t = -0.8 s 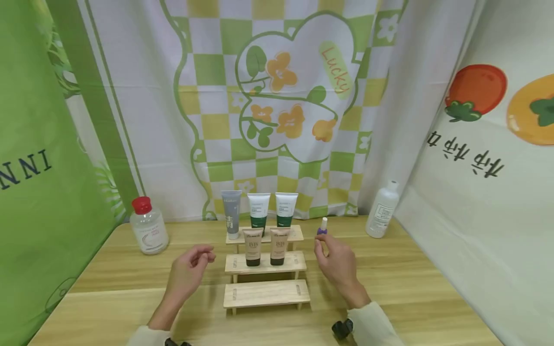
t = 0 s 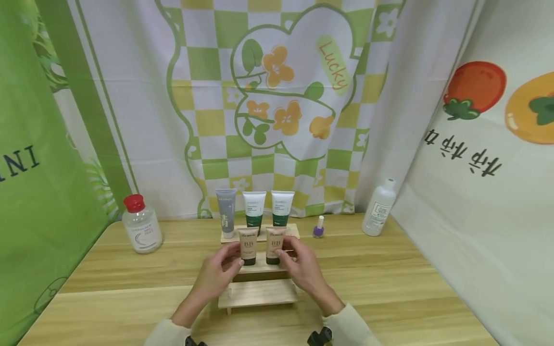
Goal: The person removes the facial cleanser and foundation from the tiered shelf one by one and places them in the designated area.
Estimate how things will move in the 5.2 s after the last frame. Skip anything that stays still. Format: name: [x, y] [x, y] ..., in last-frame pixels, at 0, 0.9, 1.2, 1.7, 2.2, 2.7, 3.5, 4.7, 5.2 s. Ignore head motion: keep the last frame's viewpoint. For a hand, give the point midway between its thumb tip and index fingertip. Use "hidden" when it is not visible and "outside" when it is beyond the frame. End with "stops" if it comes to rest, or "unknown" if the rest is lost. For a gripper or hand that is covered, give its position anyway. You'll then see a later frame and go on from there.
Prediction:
beige BB cream tube: [274, 245] [323, 253] [317, 269] [314, 277] [315, 277] [315, 277] hidden [315, 277] [315, 277]
beige BB cream tube: [248, 246] [249, 245] [248, 246] [248, 246] [249, 245] [248, 245] [276, 260] [328, 243] [334, 261]
left hand: [248, 251] [251, 251] [251, 250] [251, 251] [251, 252] [250, 253] [279, 272] [205, 237] [211, 240]
right hand: [281, 244] [327, 254] [323, 268] [320, 274] [321, 273] [323, 269] [284, 257] [333, 241] [338, 260]

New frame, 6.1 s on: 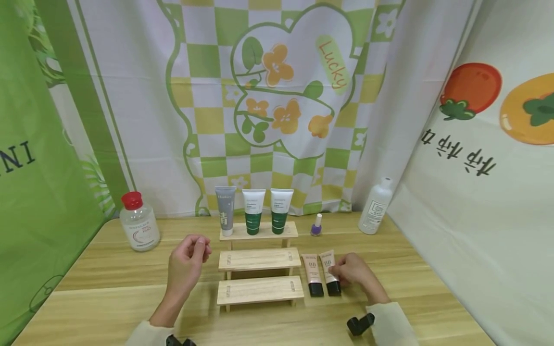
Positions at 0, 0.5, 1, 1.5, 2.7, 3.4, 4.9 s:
left hand: [212, 239] [213, 240] [213, 240] [214, 241] [224, 257] [228, 272] [232, 284]
right hand: [335, 271] [335, 271] [337, 271] [338, 271] [338, 269] [337, 254] [285, 209]

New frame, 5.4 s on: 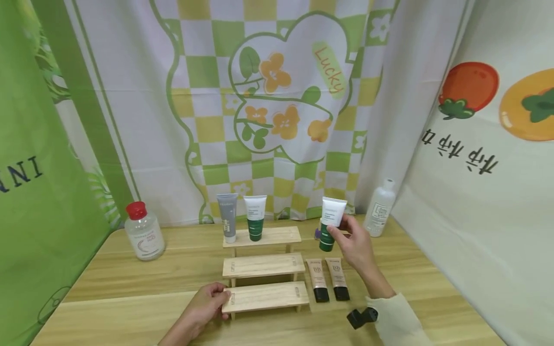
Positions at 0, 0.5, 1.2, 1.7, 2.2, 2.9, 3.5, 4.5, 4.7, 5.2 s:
white and green cleanser tube: [331, 224] [363, 253] [359, 271] stops
right hand: [334, 222] [366, 250] [361, 266] [362, 268] [362, 268] [364, 268] [365, 244] [276, 221] [265, 220] [259, 221]

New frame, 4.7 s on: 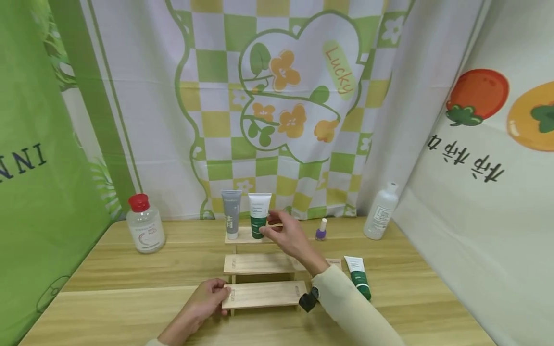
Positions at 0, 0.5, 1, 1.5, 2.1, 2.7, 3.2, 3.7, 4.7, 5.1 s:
white and green cleanser tube: [259, 215] [258, 215] [264, 215] [300, 216] [366, 238] [379, 265] [379, 273] [379, 275] [382, 279] [383, 278]
right hand: [268, 219] [262, 219] [268, 219] [302, 223] [367, 247] [384, 267] [382, 278] [383, 280] [392, 277] [378, 240]

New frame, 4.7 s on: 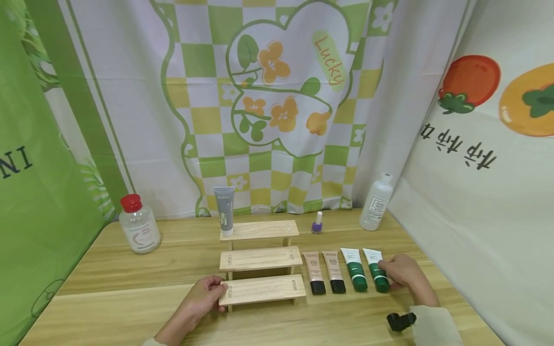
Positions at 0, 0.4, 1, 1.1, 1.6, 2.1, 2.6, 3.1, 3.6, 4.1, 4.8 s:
gray cleanser tube: [225, 210] [225, 210] [225, 210] [225, 210] [225, 210] [226, 211] [242, 205] [294, 203] [350, 214] [384, 229] [397, 261]
right hand: [387, 267] [373, 232] [289, 216] [275, 216] [234, 216] [231, 217] [244, 212] [294, 214] [351, 225] [383, 237] [402, 261]

